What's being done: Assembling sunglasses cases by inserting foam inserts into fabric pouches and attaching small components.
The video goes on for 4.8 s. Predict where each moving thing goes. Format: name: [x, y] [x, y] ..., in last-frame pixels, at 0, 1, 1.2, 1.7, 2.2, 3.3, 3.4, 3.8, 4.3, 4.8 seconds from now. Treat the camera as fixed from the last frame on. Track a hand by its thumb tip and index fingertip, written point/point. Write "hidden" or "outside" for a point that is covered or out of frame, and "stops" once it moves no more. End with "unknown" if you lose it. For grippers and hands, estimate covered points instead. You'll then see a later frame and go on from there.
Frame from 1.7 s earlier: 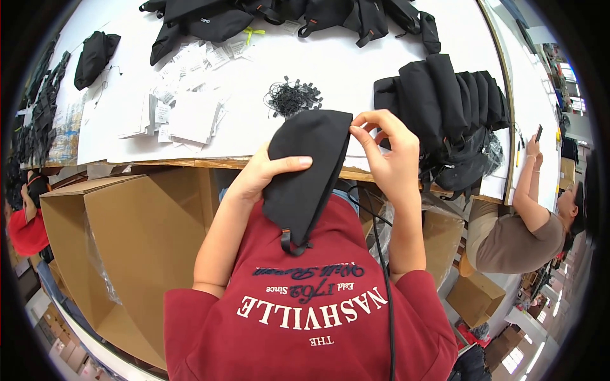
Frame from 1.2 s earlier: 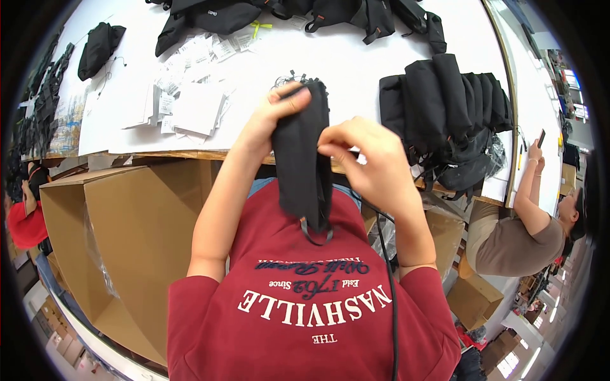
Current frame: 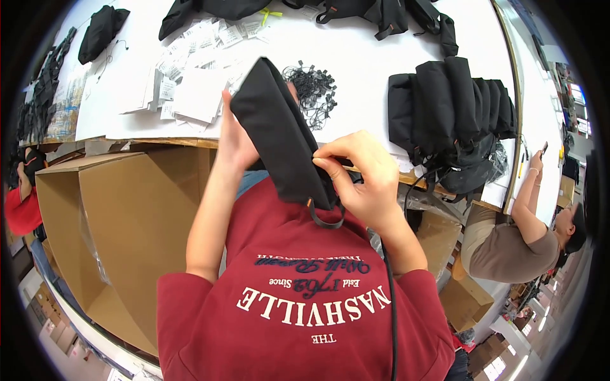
black zippered fabric pouch: [281, 133] [293, 162] [291, 154] [281, 128] [295, 146] [239, 104] [240, 105] [243, 105] [236, 105] [245, 109]
left hand: [229, 91]/[278, 86] [292, 158]/[300, 134] [289, 143]/[296, 127] [277, 120]/[284, 111] [293, 140]/[303, 120] [217, 95]/[237, 93] [215, 96]/[235, 98] [217, 103]/[232, 88] [208, 106]/[225, 91] [222, 106]/[237, 91]
right hand: [318, 162]/[323, 157] [334, 139]/[342, 128] [324, 158]/[330, 152] [305, 198]/[307, 192] [345, 124]/[347, 120] [291, 217]/[300, 214] [290, 216]/[300, 210] [297, 187]/[308, 177] [310, 181]/[312, 169] [294, 185]/[294, 153]

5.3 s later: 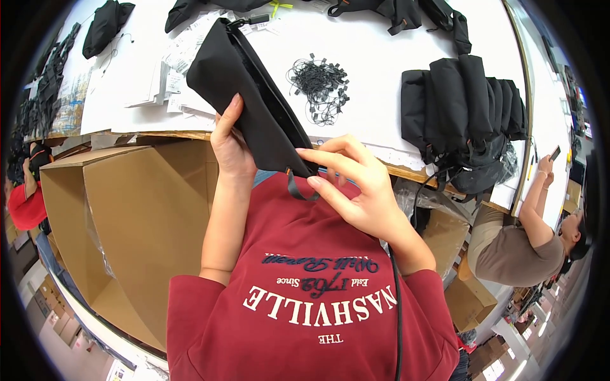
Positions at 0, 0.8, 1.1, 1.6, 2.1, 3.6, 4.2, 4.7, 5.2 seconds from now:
black zippered fabric pouch: [253, 100] [293, 129] [314, 143] [318, 152] [307, 133] [311, 133] [314, 148] [387, 119] [497, 102]
left hand: [224, 100]/[240, 83] [287, 133]/[295, 107] [313, 146]/[316, 114] [327, 98]/[335, 79] [304, 65]/[315, 64] [277, 148]/[272, 110] [272, 144]/[272, 129] [243, 138]/[261, 110] outside
right hand: [316, 181]/[304, 154] [357, 113]/[364, 88] [371, 101]/[374, 84] [355, 112]/[360, 103] [330, 140]/[332, 130] [385, 116]/[363, 127] [362, 159]/[365, 132] [438, 157]/[444, 131] [495, 131]/[502, 124]

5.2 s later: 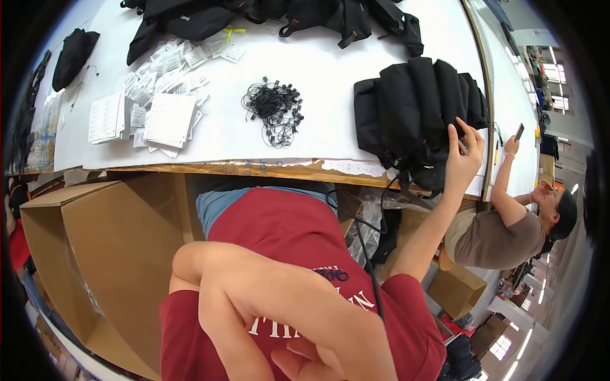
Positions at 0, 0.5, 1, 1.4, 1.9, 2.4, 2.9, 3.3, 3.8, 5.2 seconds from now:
tangled bunch of black tag strings: [273, 109] [273, 109] [273, 109] [273, 109] [279, 116] [284, 126] [305, 128] [284, 126] [272, 113] [272, 113]
black and white paper hang tag: hidden hidden hidden hidden hidden hidden hidden hidden [174, 113] [258, 151]
single black tag string: hidden hidden hidden hidden hidden [336, 113] [338, 124] [394, 118] [386, 117] [289, 137]
left hand: outside outside [247, 118]/[237, 113] [259, 129]/[254, 126] [274, 134]/[278, 117] [280, 114]/[281, 108] [311, 129]/[314, 119] [269, 113]/[268, 110] [189, 122]/[152, 99] [259, 157]/[259, 137]
right hand: [451, 125]/[458, 117] [454, 120]/[457, 110] [370, 133]/[360, 125] [297, 140]/[292, 118] [285, 136]/[285, 128] [371, 99]/[367, 100] [354, 104]/[348, 103] [409, 109]/[403, 107] [395, 110]/[390, 112] [290, 140]/[297, 140]

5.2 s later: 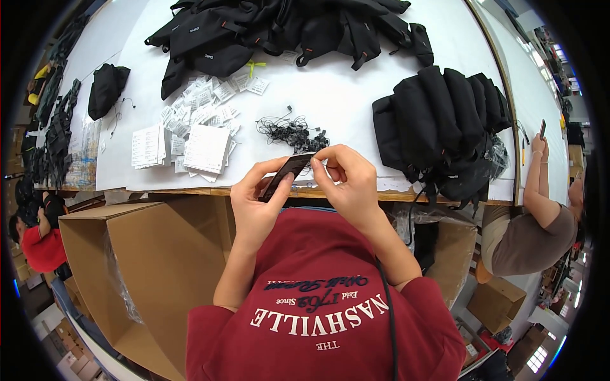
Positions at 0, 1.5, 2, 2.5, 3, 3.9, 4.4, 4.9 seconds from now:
black zippered fabric pouch: hidden hidden [262, 31] [267, 36] [292, 117] [291, 127] [291, 129] [288, 131]
black and white paper hang tag: [287, 174] [295, 216] [310, 182] [326, 165] [320, 170] [308, 180] [306, 185] [301, 195]
single black tag string: [314, 160] [303, 197] hidden hidden hidden [313, 170] [312, 172] [309, 177]
left hand: [288, 179]/[287, 162] [297, 192]/[301, 191] [290, 105]/[289, 107] [282, 63]/[275, 69] [295, 162]/[300, 153] [302, 172]/[303, 170] [304, 176]/[302, 176] [304, 181]/[301, 182]
right hand: [315, 163]/[321, 162] [309, 198]/[311, 189] [316, 166]/[315, 170] [336, 164]/[332, 166] [309, 168]/[311, 162] [322, 172]/[319, 162] [319, 171]/[316, 163] [318, 176]/[315, 168]

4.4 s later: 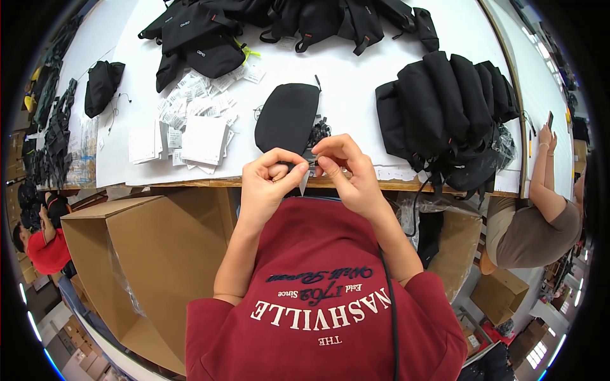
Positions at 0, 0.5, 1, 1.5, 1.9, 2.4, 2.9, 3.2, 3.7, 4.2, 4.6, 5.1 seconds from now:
black zippered fabric pouch: [287, 118] [284, 121] [282, 122] [291, 130] [303, 166] [300, 182] [279, 166] [281, 221] [292, 225] [292, 236] [294, 237] [295, 240]
black and white paper hang tag: [306, 175] [301, 186] [319, 166] [342, 213] [339, 205] [336, 197] [333, 190] [383, 143] [332, 134] [291, 158] [275, 178] [274, 177]
single black tag string: [312, 162] [309, 167] hidden hidden hidden hidden hidden [340, 160] [333, 174] hidden hidden hidden
left hand: [304, 166]/[302, 166] [304, 171]/[301, 172] [306, 179]/[302, 178] [317, 216]/[314, 212] [282, 170]/[294, 158] [281, 188]/[291, 178] [267, 180]/[259, 173] [273, 224]/[262, 218] [281, 242]/[265, 231] [285, 255]/[269, 244] [285, 257]/[270, 244] [285, 258]/[276, 247]
right hand: [319, 161]/[316, 152] [318, 166]/[315, 158] [330, 147]/[328, 144] [317, 140]/[316, 152] [323, 177]/[331, 171] [324, 182]/[331, 177] [338, 193]/[337, 169] [381, 149]/[382, 142] [354, 126]/[340, 138] [304, 149]/[297, 167] [286, 164]/[294, 199] [286, 165]/[284, 182]

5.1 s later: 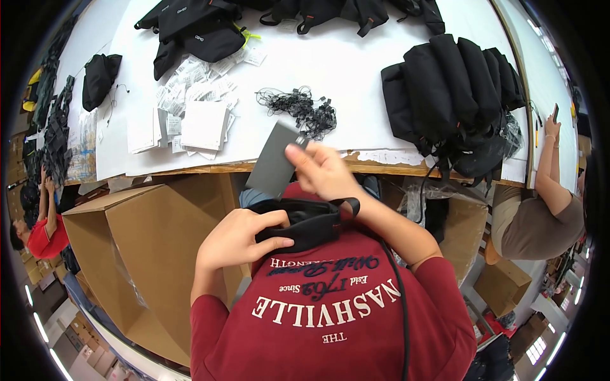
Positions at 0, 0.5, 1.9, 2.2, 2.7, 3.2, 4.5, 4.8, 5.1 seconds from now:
black zippered fabric pouch: [299, 226] [305, 188] [273, 114] [265, 112] [302, 153] [280, 133] [304, 154] [324, 174] [326, 209]
left hand: [289, 245]/[280, 233] [298, 210]/[295, 197] [254, 124]/[263, 100] [244, 105]/[249, 90] [301, 141]/[304, 119] [272, 112]/[278, 101] [270, 170]/[256, 131] [281, 181]/[279, 161] [281, 217]/[283, 198]
right hand: [289, 147]/[287, 165] [309, 193]/[332, 179] [316, 154]/[320, 140] [322, 133]/[326, 135] [336, 96]/[337, 84] [315, 162]/[318, 155] [358, 162]/[348, 127] [383, 175]/[362, 151] [371, 204]/[350, 185]

